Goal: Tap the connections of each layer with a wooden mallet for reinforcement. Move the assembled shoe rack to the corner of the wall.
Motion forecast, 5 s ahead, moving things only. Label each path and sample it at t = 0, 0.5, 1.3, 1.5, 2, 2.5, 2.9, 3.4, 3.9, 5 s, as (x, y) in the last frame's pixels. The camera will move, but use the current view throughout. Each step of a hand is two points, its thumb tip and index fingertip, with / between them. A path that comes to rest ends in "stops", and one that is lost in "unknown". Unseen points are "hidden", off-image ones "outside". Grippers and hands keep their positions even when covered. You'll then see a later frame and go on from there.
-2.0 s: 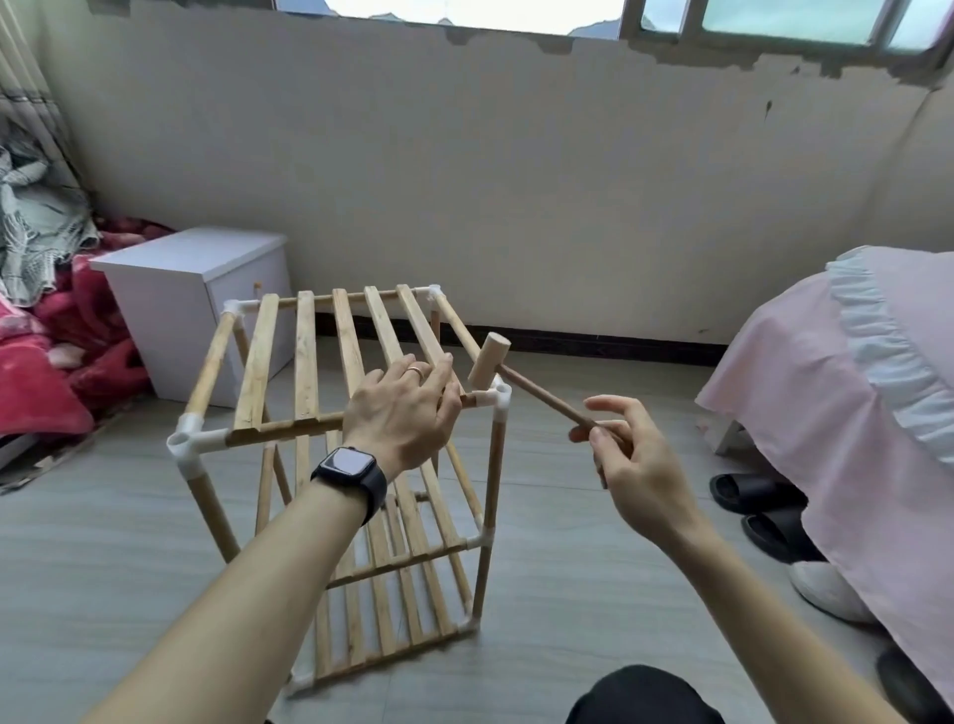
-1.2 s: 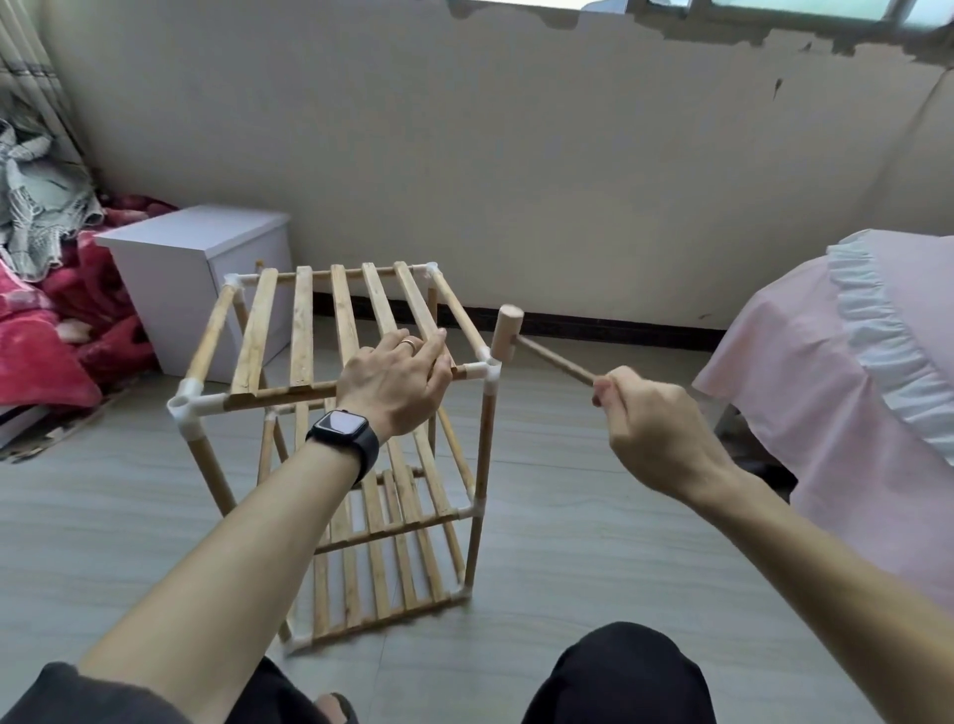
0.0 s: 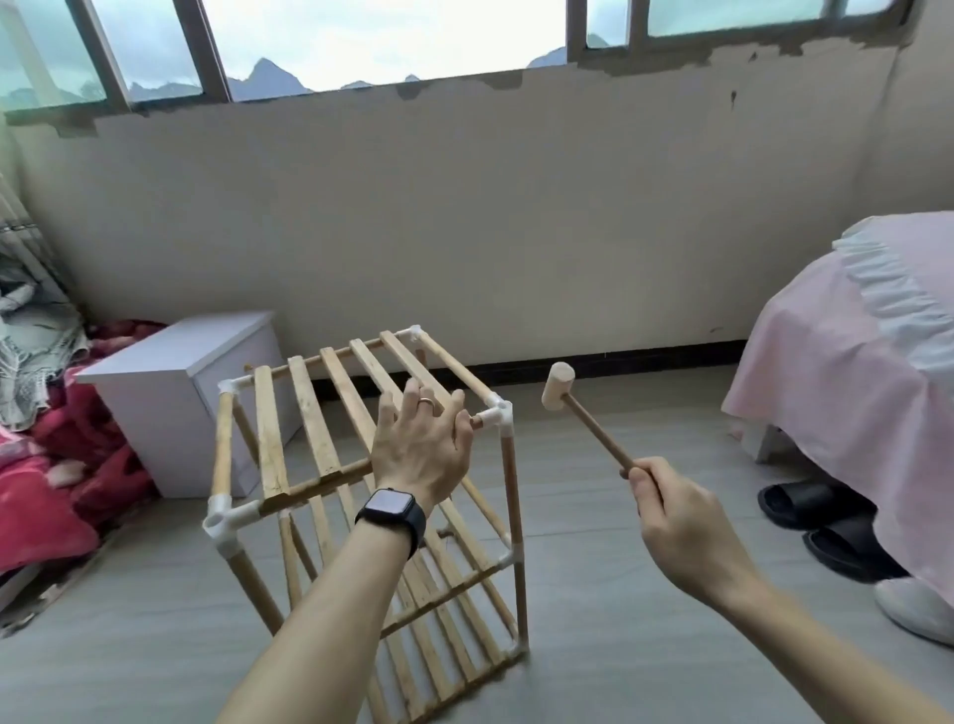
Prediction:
small wooden mallet: (580, 413) (690, 691) (721, 717) stops
wooden slatted shoe rack: (380, 508) (396, 519) (396, 519) (396, 519) (396, 519) (400, 499) (428, 493) (451, 439) (465, 491) (463, 518)
left hand: (461, 414)/(452, 395) (583, 694)/(595, 647) outside/(589, 722) (575, 708)/(582, 699) (473, 494)/(484, 488) (243, 442)/(249, 471) (294, 421)/(285, 458) (340, 465)/(324, 485) (391, 587)/(334, 553) (354, 518)/(352, 541)
right hand: (635, 468)/(623, 484) outside outside outside/(660, 709) (524, 481)/(529, 469) (457, 371)/(484, 397) (513, 403)/(521, 420) (574, 445)/(564, 470) (567, 575)/(572, 549) (556, 490)/(559, 514)

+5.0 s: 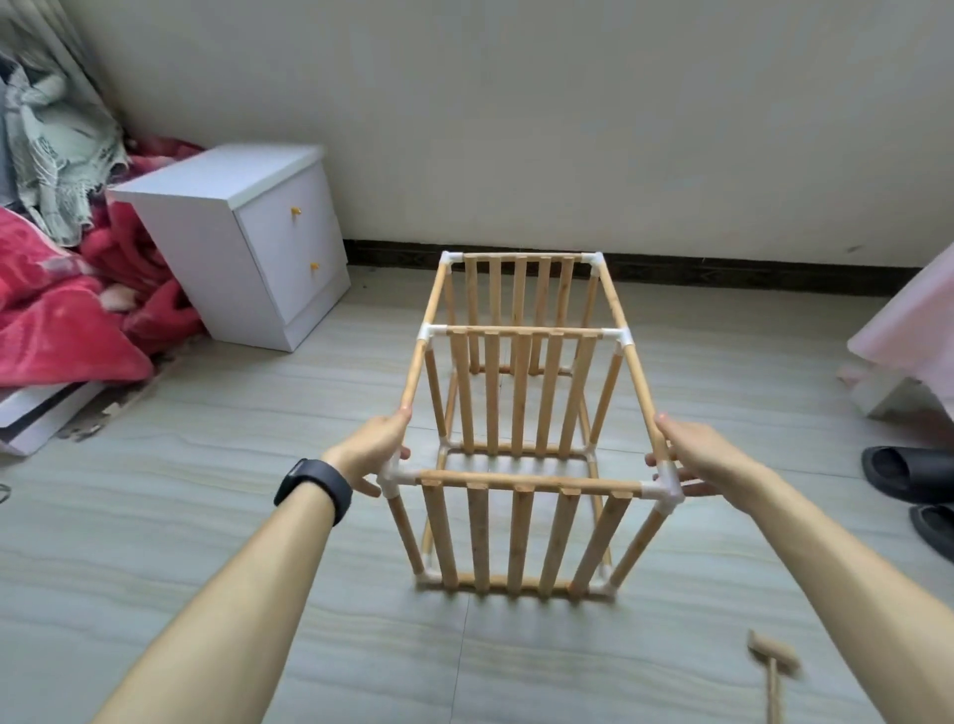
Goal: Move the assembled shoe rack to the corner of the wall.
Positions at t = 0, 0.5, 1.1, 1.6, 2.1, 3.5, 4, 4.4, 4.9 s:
wooden slatted shoe rack: (522, 418) (523, 409) (538, 341) (535, 359) (533, 376) (542, 361) (681, 156) hidden hidden
left hand: (407, 401)/(402, 425) (421, 457)/(402, 478) (415, 485)/(397, 442) (434, 500)/(410, 446) (452, 537)/(414, 474) (436, 173)/(422, 196) outside unknown
right hand: (657, 413)/(651, 440) (636, 479)/(660, 484) (669, 500)/(672, 481) (635, 508)/(655, 483) (591, 548)/(627, 505) (680, 187)/(676, 215) outside unknown

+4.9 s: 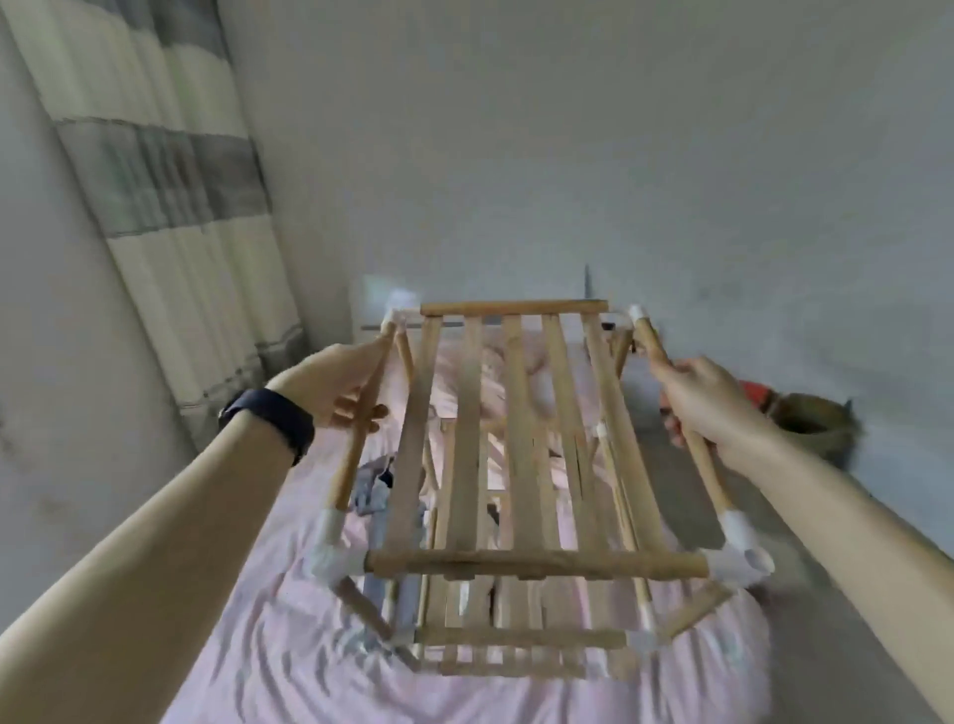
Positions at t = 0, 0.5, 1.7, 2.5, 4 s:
wooden slatted shoe rack: (514, 485) (867, 423) outside outside outside
left hand: (398, 329)/(390, 378) (776, 300)/(757, 332) outside outside outside
right hand: (649, 350)/(649, 378) outside outside outside outside

